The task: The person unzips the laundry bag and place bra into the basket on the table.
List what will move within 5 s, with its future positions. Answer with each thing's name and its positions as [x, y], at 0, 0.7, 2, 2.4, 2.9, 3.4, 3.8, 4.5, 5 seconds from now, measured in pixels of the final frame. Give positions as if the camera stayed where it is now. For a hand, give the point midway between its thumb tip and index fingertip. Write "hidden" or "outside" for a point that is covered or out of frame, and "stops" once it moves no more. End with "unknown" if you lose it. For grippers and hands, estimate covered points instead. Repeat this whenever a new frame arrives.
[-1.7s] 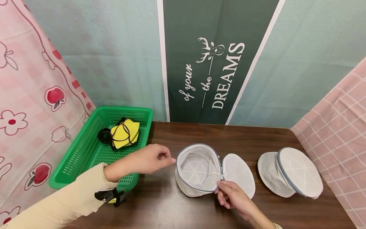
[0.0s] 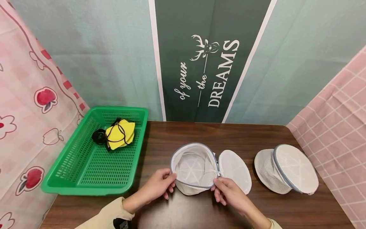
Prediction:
white mesh laundry bag with open lid: [202, 169] [204, 159] [202, 145] [201, 141] [200, 136] stops
left hand: [179, 182] [182, 168] [183, 151] [183, 145] [183, 139] stops
right hand: [217, 188] [218, 175] [216, 155] [214, 150] [213, 145] [212, 142] [212, 142] [218, 143] [229, 138]

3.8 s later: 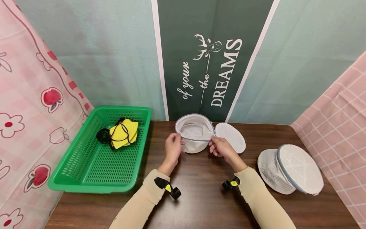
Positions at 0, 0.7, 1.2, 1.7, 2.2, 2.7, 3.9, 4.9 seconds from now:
white mesh laundry bag with gray zipper: [292, 169] [292, 169] [292, 169] [292, 169] [292, 169] [292, 169] [289, 170] [274, 173]
right hand: [215, 142] [221, 143] [232, 137] [255, 141] [291, 143] [314, 150] [322, 168] [301, 170]

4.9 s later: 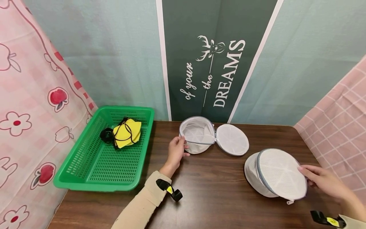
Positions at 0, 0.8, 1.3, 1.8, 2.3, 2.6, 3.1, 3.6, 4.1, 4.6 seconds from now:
white mesh laundry bag with gray zipper: [277, 174] [252, 173] [239, 174] [229, 174] [222, 174] [220, 173] [216, 172] [213, 172] [210, 171] [209, 172]
left hand: [188, 140] [188, 140] [188, 140] [189, 140] [190, 142] [190, 145] [194, 164] [196, 172] [194, 168] [194, 179]
right hand: [304, 171] [280, 174] [267, 175] [257, 175] [249, 174] [247, 174] [242, 174] [239, 174] [234, 176] [234, 175]

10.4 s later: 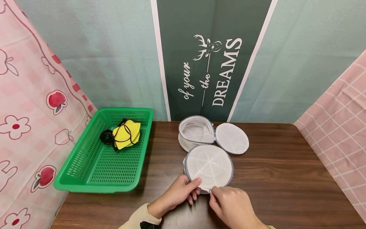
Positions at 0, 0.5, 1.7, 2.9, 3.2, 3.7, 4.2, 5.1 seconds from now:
right hand: [220, 202] [221, 202] [228, 204] [241, 196] [244, 193] [245, 186] [247, 180] [245, 171]

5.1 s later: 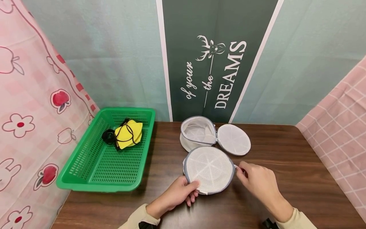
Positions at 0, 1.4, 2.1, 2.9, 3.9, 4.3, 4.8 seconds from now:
left hand: [203, 191] [200, 184] [203, 190] [210, 193] stops
right hand: [247, 173] [247, 192] [240, 198] [233, 204] [224, 206] stops

